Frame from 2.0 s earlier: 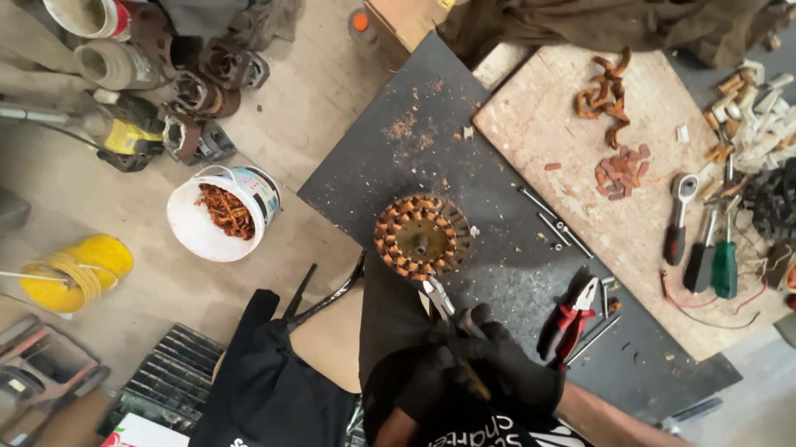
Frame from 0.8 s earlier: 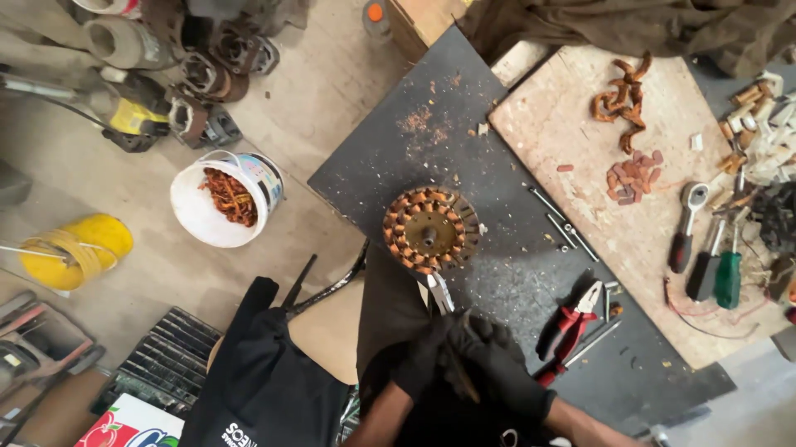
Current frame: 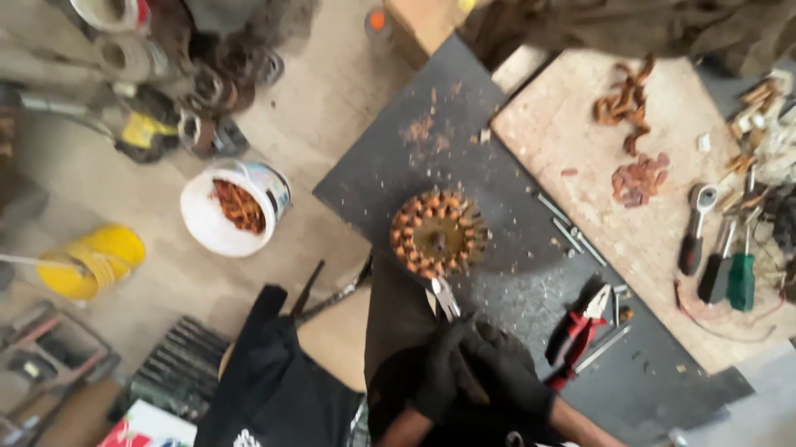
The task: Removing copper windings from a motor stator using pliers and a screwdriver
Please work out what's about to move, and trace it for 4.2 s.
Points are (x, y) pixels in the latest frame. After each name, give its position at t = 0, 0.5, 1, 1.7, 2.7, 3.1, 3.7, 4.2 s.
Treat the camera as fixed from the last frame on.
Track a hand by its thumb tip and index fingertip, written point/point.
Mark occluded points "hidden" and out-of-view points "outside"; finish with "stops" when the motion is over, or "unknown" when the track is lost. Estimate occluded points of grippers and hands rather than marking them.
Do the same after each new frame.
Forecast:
round copper-wound motor stator: (438, 235) (438, 235) (440, 236) (436, 233) (480, 254) (465, 248) (448, 244) (449, 239)
brown-handled cutting pliers: (456, 328) (468, 327) (475, 323) (476, 324) (502, 348) (448, 334) (461, 341) (450, 327)
left hand: (459, 323)/(477, 313) (400, 282)/(386, 259) (431, 255)/(407, 224) (424, 257)/(404, 229) (520, 223)/(530, 214) (498, 203)/(494, 202) (491, 192)/(473, 197) (483, 184)/(460, 203)
right hand: (462, 327)/(458, 332) (478, 361)/(462, 330) (491, 365)/(472, 345) (488, 360)/(467, 346) (505, 397)/(482, 373) (438, 368)/(428, 340) (440, 365)/(435, 377) (449, 334)/(443, 325)

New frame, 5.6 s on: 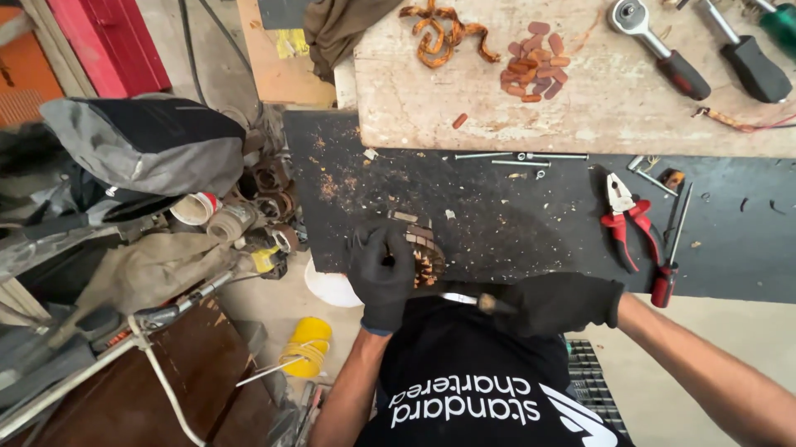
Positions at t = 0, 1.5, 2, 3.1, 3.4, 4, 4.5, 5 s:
brown-handled cutting pliers: (485, 303) (475, 301) (474, 307) (471, 306) (473, 306) (473, 314) (470, 309) (476, 302)
left hand: (391, 221)/(400, 239) (391, 215)/(390, 230) (410, 194)/(404, 222) (393, 187)/(396, 223) (394, 185)/(398, 219) (390, 186)/(397, 220) (389, 185)/(397, 219) (393, 193)/(388, 219)
right hand: (511, 326)/(516, 335) (471, 318)/(476, 311) (469, 331)/(468, 321) (476, 328)/(466, 318) (481, 326)/(462, 314) (465, 322)/(470, 297) (461, 320)/(462, 315) (465, 321)/(472, 308)

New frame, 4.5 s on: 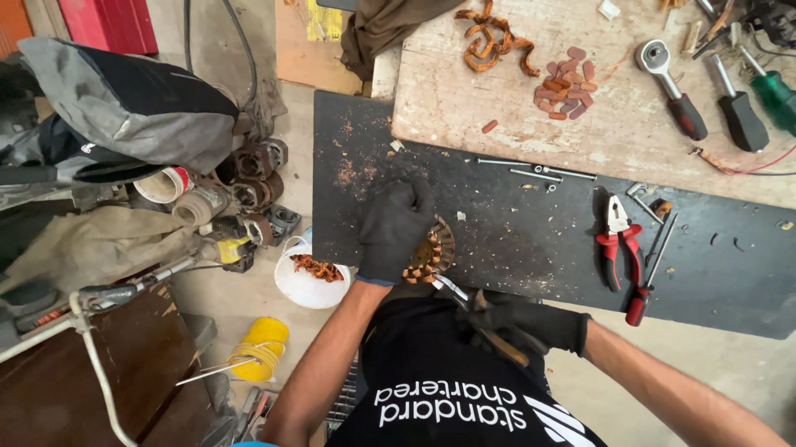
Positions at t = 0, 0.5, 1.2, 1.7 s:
round copper-wound motor stator: (422, 248) (421, 252) (438, 282) (435, 279)
brown-handled cutting pliers: (475, 309) (478, 304) (505, 278) (516, 297)
left hand: (419, 178)/(419, 213) (424, 185)/(412, 211) (423, 265)/(428, 286) (412, 262)/(416, 271)
right hand: (467, 318)/(465, 314) (468, 321)/(472, 310) (506, 294)/(518, 273) (513, 303)/(511, 284)

